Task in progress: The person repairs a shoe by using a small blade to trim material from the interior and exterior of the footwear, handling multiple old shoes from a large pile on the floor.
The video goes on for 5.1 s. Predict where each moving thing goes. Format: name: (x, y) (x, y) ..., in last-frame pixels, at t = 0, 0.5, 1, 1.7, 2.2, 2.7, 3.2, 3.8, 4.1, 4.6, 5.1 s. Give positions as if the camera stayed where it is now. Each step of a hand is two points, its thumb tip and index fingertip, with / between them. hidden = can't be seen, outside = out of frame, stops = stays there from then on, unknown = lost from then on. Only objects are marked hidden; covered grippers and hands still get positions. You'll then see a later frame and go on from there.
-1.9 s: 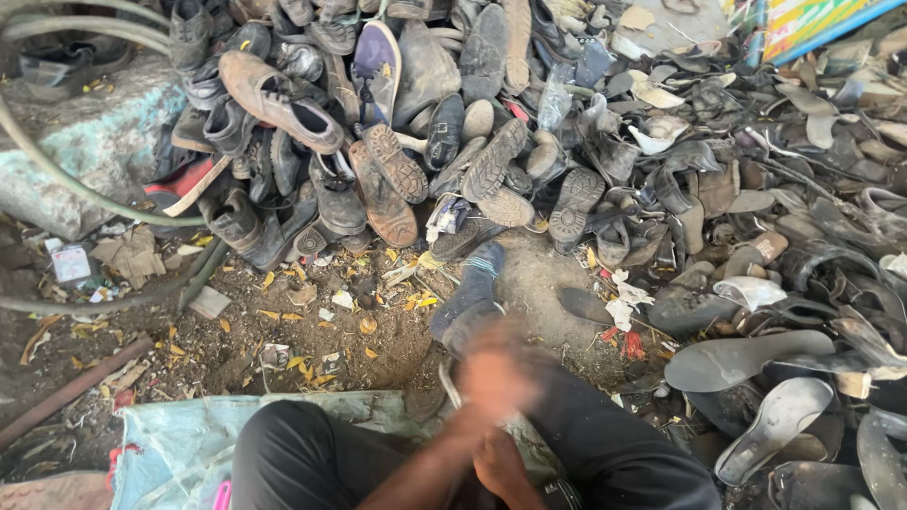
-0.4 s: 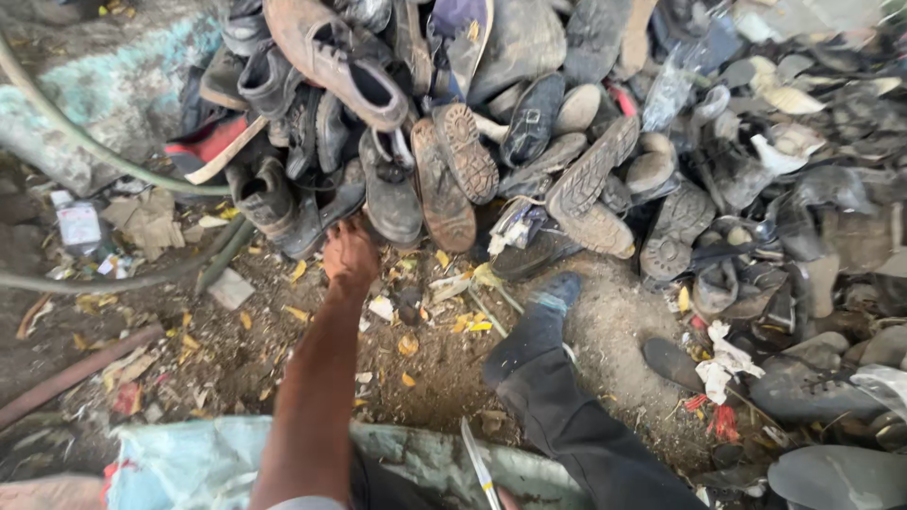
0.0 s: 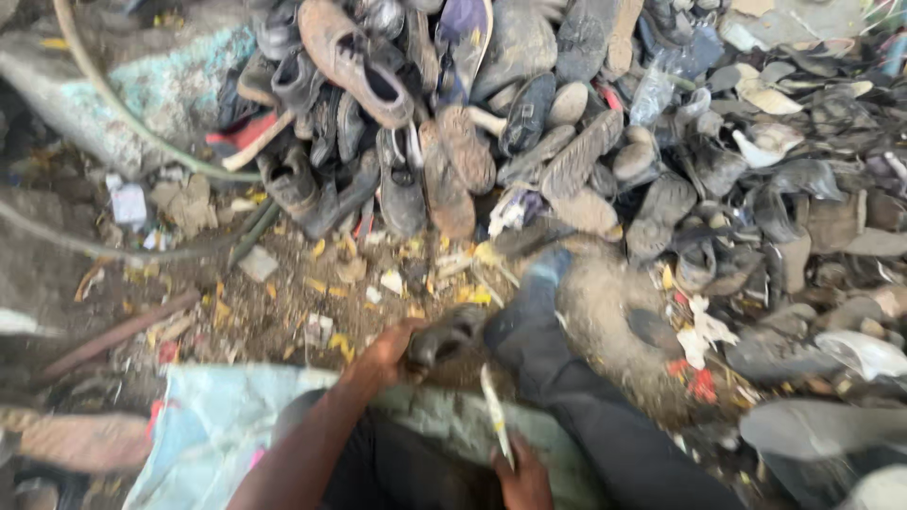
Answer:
knife with yellow-banded handle: (496, 414) (512, 431) (506, 428) (527, 447) (523, 408) (522, 424) (514, 406) (496, 418) (493, 412) (468, 441) (478, 429)
small dark worn shoe: (446, 337) (445, 359) (466, 356) (497, 380) (501, 384) (501, 384) (497, 375) (495, 373) (495, 375) (484, 370) (489, 379)
left hand: (424, 314)/(431, 328) (426, 346)/(425, 320) (451, 369)/(461, 308) (496, 383)/(500, 334) (498, 388)/(504, 344) (497, 383)/(500, 348) (498, 379)/(493, 350) (497, 376)/(491, 350) (497, 377)/(490, 350) (492, 360)/(477, 334) (491, 360)/(477, 342)
right hand: (493, 439)/(506, 419) (510, 470)/(524, 442) (507, 466)/(518, 440) (525, 473)/(535, 450) (528, 440)/(535, 412) (528, 458)/(534, 426) (520, 429)/(511, 421) (494, 435)/(487, 431) (484, 434)/(484, 430) (463, 447)/(466, 440) (467, 447)/(467, 448)

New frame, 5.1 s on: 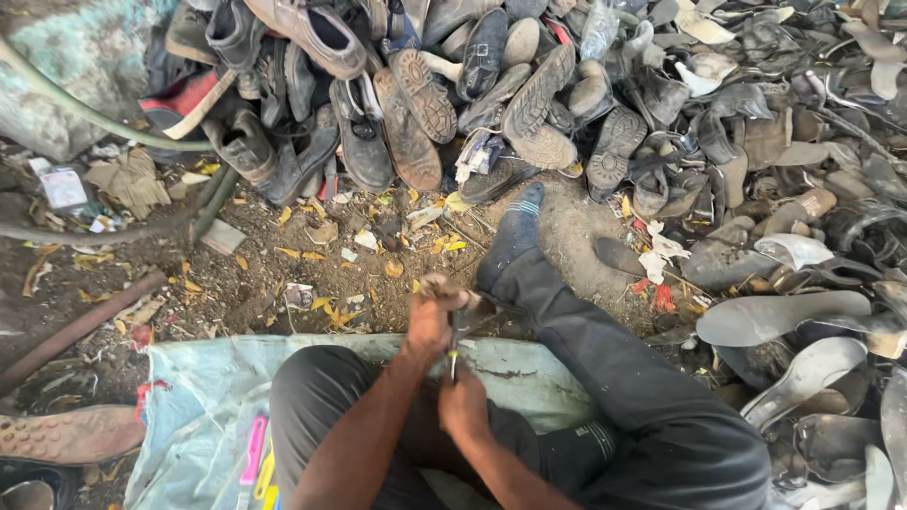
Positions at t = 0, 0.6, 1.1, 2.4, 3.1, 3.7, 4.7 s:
knife with yellow-banded handle: (453, 357) (462, 374) (495, 398) (497, 386) (484, 356) (491, 330) (475, 356)
small dark worn shoe: (459, 303) (470, 314) (501, 321) (504, 319) (494, 304) (502, 301) (466, 297)
left hand: (459, 292)/(444, 278) (449, 328)/(462, 303) (493, 348)/(493, 342) (505, 333)/(494, 325) (493, 316)/(492, 316) (484, 318)/(478, 317) (464, 297)/(461, 303)
right hand: (445, 374)/(445, 375) (459, 394)/(455, 381) (489, 423)/(488, 413) (490, 398)/(493, 389) (475, 369)/(482, 360) (495, 360)/(496, 350) (474, 376)/(477, 369)

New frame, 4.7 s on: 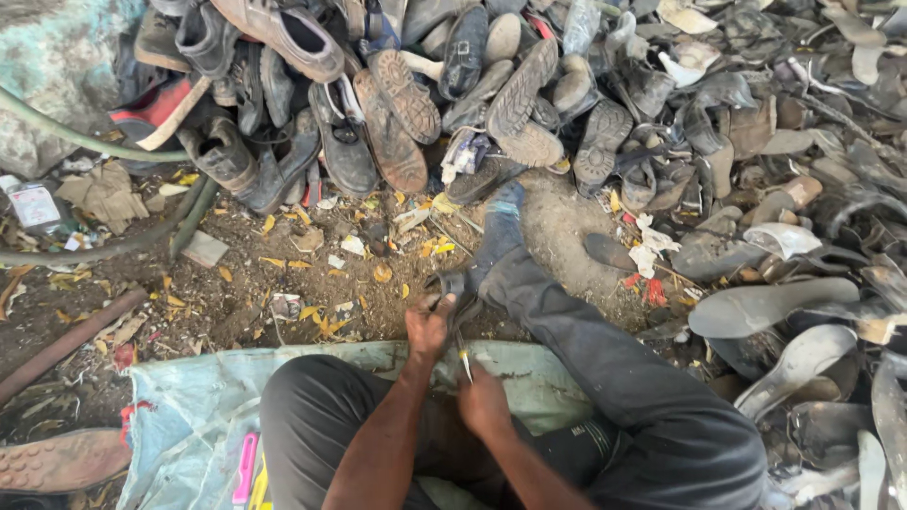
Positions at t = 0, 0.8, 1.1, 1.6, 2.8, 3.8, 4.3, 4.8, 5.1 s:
knife with yellow-banded handle: (463, 357) (487, 368) (477, 349) (473, 360) (481, 372) (471, 363) (457, 324) (453, 330) (495, 377)
small dark worn shoe: (452, 297) (445, 302) (443, 297) (446, 299) (450, 302) (423, 305) (415, 306) (412, 309) (365, 307)
left hand: (451, 298)/(447, 303) (472, 333)/(452, 315) (457, 330)/(449, 322) (454, 325)/(447, 319) (464, 317)/(451, 326) (439, 319)/(430, 316) (433, 326)/(426, 325) (434, 330)/(426, 325) (403, 329)/(390, 323)
right hand: (462, 378)/(466, 370) (488, 384)/(485, 364) (480, 363)/(478, 350) (479, 380)/(477, 376) (482, 385)/(485, 388) (467, 385)/(477, 364) (466, 337)/(459, 321) (463, 343)/(465, 340) (512, 399)/(507, 379)

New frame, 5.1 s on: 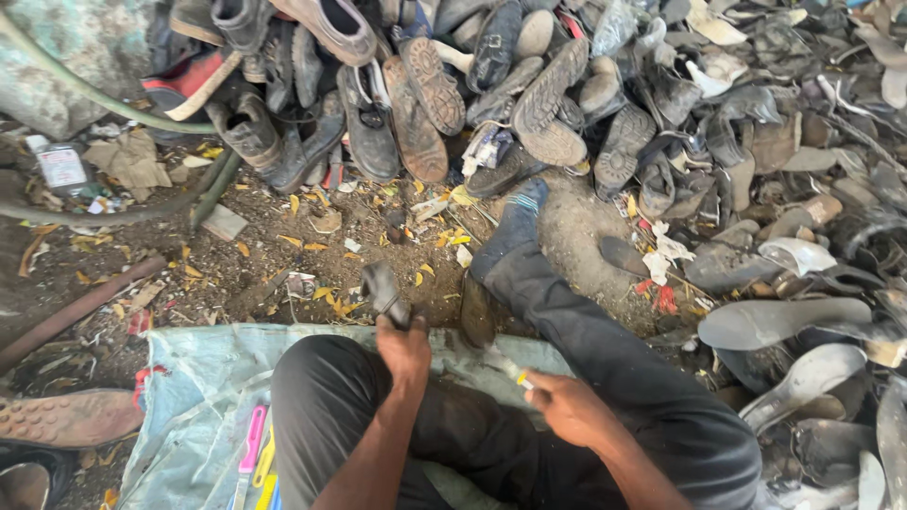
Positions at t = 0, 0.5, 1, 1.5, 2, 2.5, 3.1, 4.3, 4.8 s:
knife with yellow-banded handle: (510, 371) (515, 362) (496, 356) (491, 348) (460, 326) (518, 311) (481, 320) (522, 305) (519, 308)
small dark worn shoe: (385, 295) (447, 292) (462, 276) (456, 285) (620, 229) hidden hidden hidden hidden
dusty black strap shoe: (368, 126) (368, 126) (368, 126) (368, 126) (368, 126) (368, 126) (368, 126) (413, 279) (426, 275)
left hand: (421, 319)/(408, 312) (478, 316)/(452, 306) (503, 319)/(473, 281) (470, 329)/(469, 293) (584, 268)/(593, 222) (464, 294)/(444, 305) (265, 351)/(271, 350) (393, 301)/(378, 289) (396, 274)/(383, 272)
right hand: (527, 393)/(523, 373) (519, 380)/(525, 358) (496, 367)/(496, 340) (493, 364)/(492, 346) (488, 366)/(490, 361) (517, 341)/(524, 329) (489, 351)/(491, 337) (521, 336)/(525, 326) (518, 345)/(526, 328)

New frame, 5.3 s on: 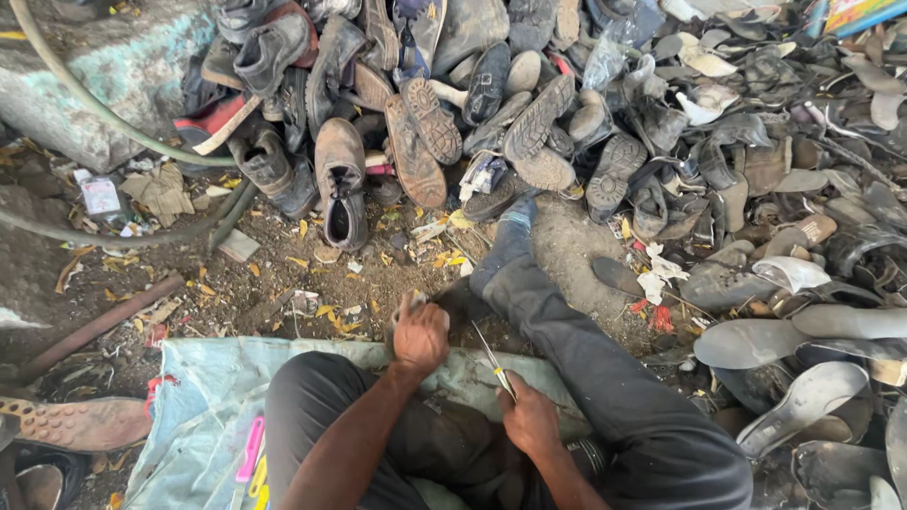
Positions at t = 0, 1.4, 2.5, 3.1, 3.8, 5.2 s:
knife with yellow-banded handle: (493, 363) (465, 344) (449, 357) (448, 366) (447, 421) (476, 374)
dusty black strap shoe: (442, 307) (439, 307) (437, 305) (438, 307) (446, 317) (467, 306)
left hand: (443, 320)/(440, 317) (442, 324)/(427, 314) (437, 321)/(420, 313) (438, 322)/(420, 314) (446, 333)/(426, 320) (473, 334)/(463, 337)
right hand: (498, 386)/(503, 368) (477, 377)/(476, 342) (456, 375)/(451, 374) (450, 379)/(446, 377) (450, 436)/(449, 420) (475, 385)/(478, 378)

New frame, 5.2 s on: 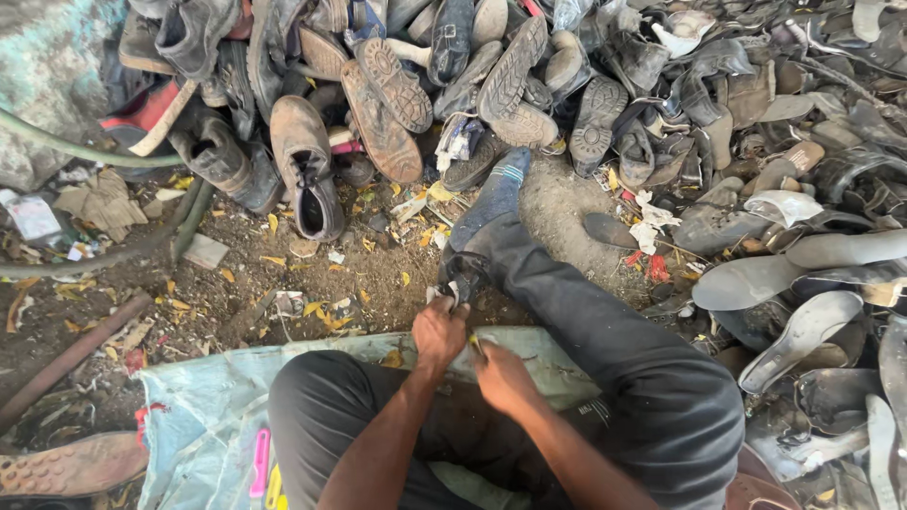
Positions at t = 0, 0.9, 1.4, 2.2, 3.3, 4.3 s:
knife with yellow-banded handle: (475, 344) (496, 374) (502, 386) (501, 388) (506, 334) (475, 368)
dusty black strap shoe: (459, 280) (477, 303) (488, 313) (495, 320) (417, 305) (408, 303)
left hand: (466, 305)/(456, 309) (482, 308)/(480, 304) (474, 302)/(475, 299) (482, 361)/(492, 346) (483, 303)/(474, 301) (464, 287)/(458, 289)
right hand: (475, 355)/(476, 347) (490, 399)/(497, 376) (490, 401)/(491, 397) (491, 404)/(488, 394) (509, 352)/(510, 346) (481, 385)/(478, 373)

